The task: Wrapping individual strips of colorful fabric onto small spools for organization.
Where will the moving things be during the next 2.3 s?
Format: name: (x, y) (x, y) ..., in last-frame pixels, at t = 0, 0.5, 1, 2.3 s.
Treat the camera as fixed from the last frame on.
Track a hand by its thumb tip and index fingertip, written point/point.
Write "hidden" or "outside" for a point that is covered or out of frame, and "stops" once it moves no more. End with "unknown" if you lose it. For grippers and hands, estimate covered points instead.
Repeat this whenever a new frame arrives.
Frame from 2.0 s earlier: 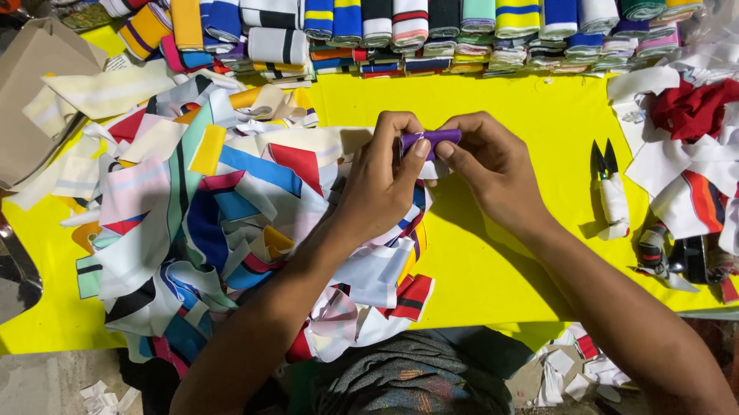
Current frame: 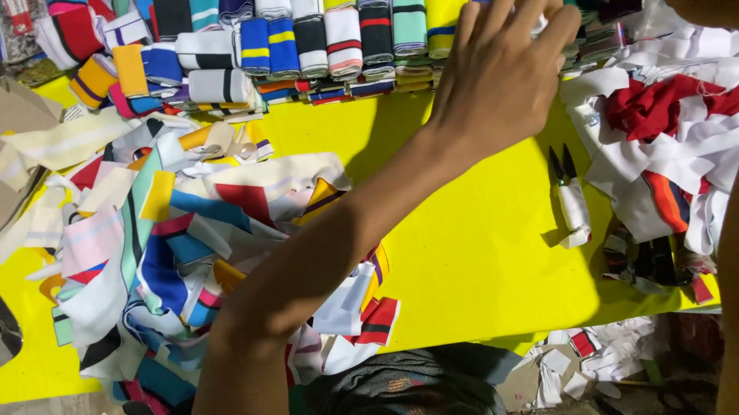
left hand: (548, 56)/(563, 30) (589, 44)/outside (501, 75)/(525, 49) (338, 191)/(343, 190)

